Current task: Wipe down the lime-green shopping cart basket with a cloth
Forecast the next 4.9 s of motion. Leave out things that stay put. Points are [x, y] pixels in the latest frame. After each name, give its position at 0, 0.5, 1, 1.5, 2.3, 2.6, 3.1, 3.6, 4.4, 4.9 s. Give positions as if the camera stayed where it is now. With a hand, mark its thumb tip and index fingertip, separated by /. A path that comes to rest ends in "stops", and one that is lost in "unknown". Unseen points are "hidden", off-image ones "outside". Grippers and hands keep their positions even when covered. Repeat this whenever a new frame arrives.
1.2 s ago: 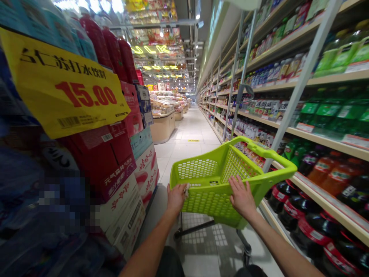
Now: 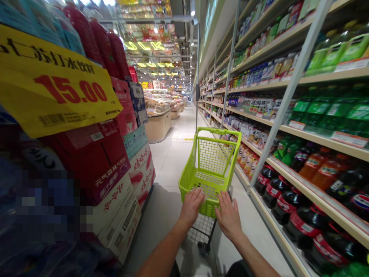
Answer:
small white cloth: [202, 195] [208, 195] [213, 197] [215, 198] [191, 192] [206, 200] [199, 196] [191, 192] [212, 195] [212, 195]
left hand: [197, 199]/[203, 194] [203, 199]/[208, 193] [210, 199]/[214, 193] [209, 200]/[213, 194] [188, 192]/[192, 186] [200, 198]/[204, 191] [196, 195]/[201, 188] [188, 192]/[193, 186] [209, 201]/[213, 195] [208, 202]/[213, 195]
right hand: [219, 207]/[217, 195] [219, 206]/[214, 193] [222, 208]/[214, 192] [223, 207]/[217, 187] [224, 210]/[218, 191] stops

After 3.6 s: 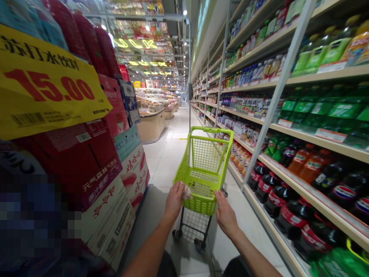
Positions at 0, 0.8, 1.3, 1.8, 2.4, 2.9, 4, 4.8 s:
small white cloth: [187, 192] [207, 194] [207, 194] [210, 195] [201, 197] [198, 195] [193, 198] [188, 198]
left hand: [184, 193]/[189, 185] [204, 200]/[209, 194] [204, 201]/[208, 194] [207, 199]/[211, 193] [198, 197]/[203, 191] [197, 193]/[200, 188] [191, 205]/[196, 195] [171, 199]/[182, 188]
right hand: [221, 210]/[214, 192] [220, 211]/[210, 195] [220, 210]/[211, 195] [221, 208]/[212, 193] [222, 207]/[212, 191] [223, 205]/[213, 190] [221, 205]/[214, 193] [190, 210]/[183, 208]

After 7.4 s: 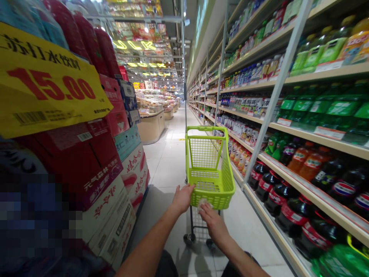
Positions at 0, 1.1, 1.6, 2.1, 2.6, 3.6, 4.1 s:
lime-green shopping cart: [208, 171] [205, 173] [206, 179] [201, 174] [197, 175] [195, 177] [195, 177]
small white cloth: [202, 205] [228, 189] [244, 191] [241, 199] [221, 182] [237, 181] [248, 186]
left hand: [188, 194]/[195, 186] [195, 201]/[199, 195] [214, 211]/[217, 196] [203, 191]/[209, 179] [191, 189]/[197, 176] [196, 192]/[200, 178] [197, 193]/[201, 179]
right hand: [207, 212]/[197, 206] [236, 200]/[227, 191] [244, 199]/[238, 191] [246, 207]/[238, 196] [231, 193]/[223, 182] [238, 188]/[232, 180] [243, 189]/[239, 182]

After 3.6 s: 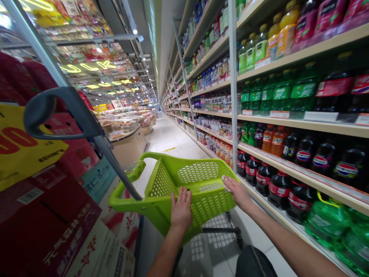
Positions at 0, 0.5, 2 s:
small white cloth: [225, 181] [236, 182] [226, 183]
left hand: [189, 208]/[190, 191] [191, 210]/[191, 192] [200, 208]/[199, 190]

